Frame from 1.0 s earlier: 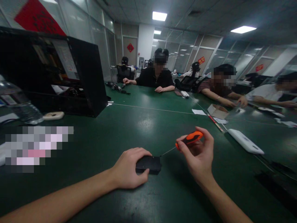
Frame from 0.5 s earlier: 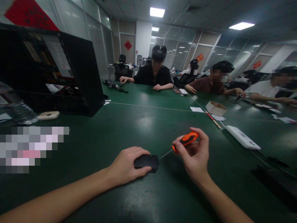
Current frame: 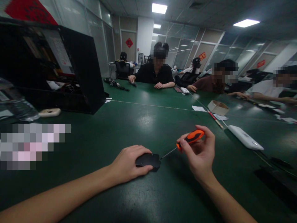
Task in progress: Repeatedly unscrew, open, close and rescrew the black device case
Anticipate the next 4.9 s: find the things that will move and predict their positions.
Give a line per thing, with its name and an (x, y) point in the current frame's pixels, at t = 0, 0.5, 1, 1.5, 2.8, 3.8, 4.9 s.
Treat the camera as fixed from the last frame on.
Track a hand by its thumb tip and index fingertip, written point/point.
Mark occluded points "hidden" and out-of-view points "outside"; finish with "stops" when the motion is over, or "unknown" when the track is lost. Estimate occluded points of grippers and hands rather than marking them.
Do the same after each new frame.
orange and black screwdriver: (187, 142) (183, 144) (178, 153) (173, 154) (161, 152) (159, 149) (157, 158)
black device case with green circuit board: (149, 165) (149, 166) (148, 165) (148, 165) (148, 165) (141, 161) (194, 129)
flat black case lid: (148, 160) (148, 160) (147, 160) (147, 159) (147, 160) (128, 134) (136, 136)
left hand: (151, 167)/(152, 156) (151, 167)/(152, 156) (150, 167)/(151, 157) (150, 165)/(151, 155) (150, 167)/(153, 154) (125, 127)/(137, 132) (134, 129)/(141, 133)
right hand: (181, 140)/(193, 127) (179, 147)/(186, 136) (174, 144)/(183, 154) (167, 155)/(173, 157) (161, 155)/(159, 150) (161, 152)/(157, 148) (195, 136)/(196, 124)

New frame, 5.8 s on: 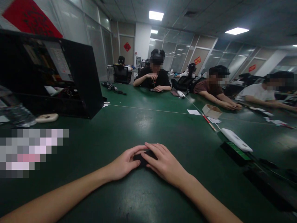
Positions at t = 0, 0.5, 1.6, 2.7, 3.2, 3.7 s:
flat black case lid: (144, 157) (192, 132) (235, 150) (230, 147) (234, 146) (233, 147)
left hand: (144, 163)/(150, 147) (143, 153)/(146, 144) (144, 156)/(147, 152) (145, 162)/(149, 160) stops
right hand: (149, 165)/(143, 155) (193, 137)/(192, 131) (238, 148)/(239, 148) (231, 150)/(228, 142) (231, 147)/(232, 143) (231, 146)/(232, 143)

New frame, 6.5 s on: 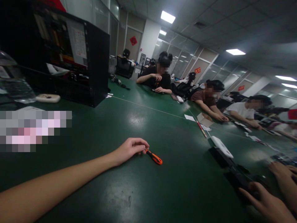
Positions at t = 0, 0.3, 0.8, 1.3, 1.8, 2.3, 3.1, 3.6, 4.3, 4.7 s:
orange and black screwdriver: (153, 156) (153, 156) (161, 145) (171, 131) (164, 136) (162, 135) (163, 141) (164, 141) (166, 144) (166, 144)
black device case: hidden (213, 170) (141, 164) (143, 161) stops
left hand: (146, 147)/(149, 148) (148, 145)/(150, 147) (148, 155)/(154, 150) (150, 167)/(154, 156) (150, 164)/(153, 154) (150, 164)/(153, 154) (147, 168)/(155, 157) (149, 166)/(153, 156) stops

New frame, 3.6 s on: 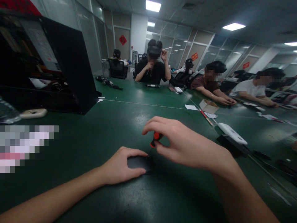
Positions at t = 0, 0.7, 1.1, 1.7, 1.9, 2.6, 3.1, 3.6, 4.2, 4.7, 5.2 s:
orange and black screwdriver: (155, 140) (157, 143) (158, 143) (155, 142) (155, 140) (148, 151) (151, 154) (151, 153) (153, 152) (152, 157) (154, 160)
left hand: (145, 171)/(149, 157) (145, 171)/(149, 156) (145, 171)/(149, 156) (140, 175)/(148, 155) (140, 174)/(149, 156) (142, 172)/(149, 159) (142, 167)/(148, 163) (143, 166)/(147, 169) (143, 168)/(148, 166) (143, 172)/(148, 157) (144, 172)/(147, 159)
right hand: (156, 142)/(146, 139) (157, 148)/(144, 144) (160, 146)/(149, 144) (161, 143)/(144, 136) (157, 142)/(146, 137) (148, 151)/(138, 149) (138, 158)/(128, 162) (148, 155)/(147, 152) (148, 155)/(142, 149) (149, 158)/(142, 155) (153, 161)/(150, 166)

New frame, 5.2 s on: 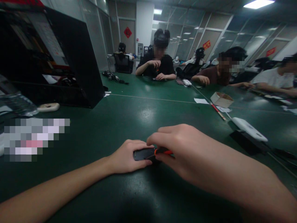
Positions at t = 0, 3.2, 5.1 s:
orange and black screwdriver: (161, 152) (182, 149) hidden
left hand: (151, 164)/(153, 152) (108, 163)/(112, 149) (153, 162)/(151, 149)
right hand: (160, 153)/(156, 157) (185, 149)/(183, 154) unknown

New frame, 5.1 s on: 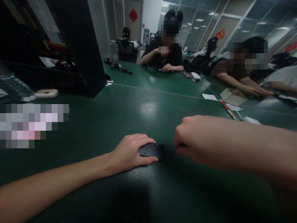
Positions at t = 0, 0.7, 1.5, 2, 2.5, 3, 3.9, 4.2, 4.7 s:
orange and black screwdriver: hidden (192, 147) (192, 151) (190, 147) (188, 148) (186, 146) (180, 143) (175, 144) (176, 143)
left hand: (156, 160)/(156, 146) (156, 160)/(159, 146) (157, 160)/(159, 145) (157, 161)/(159, 146) (158, 161)/(159, 147) (158, 161)/(159, 146) (159, 161)/(159, 145) (157, 162)/(160, 142) (65, 106)/(52, 91)

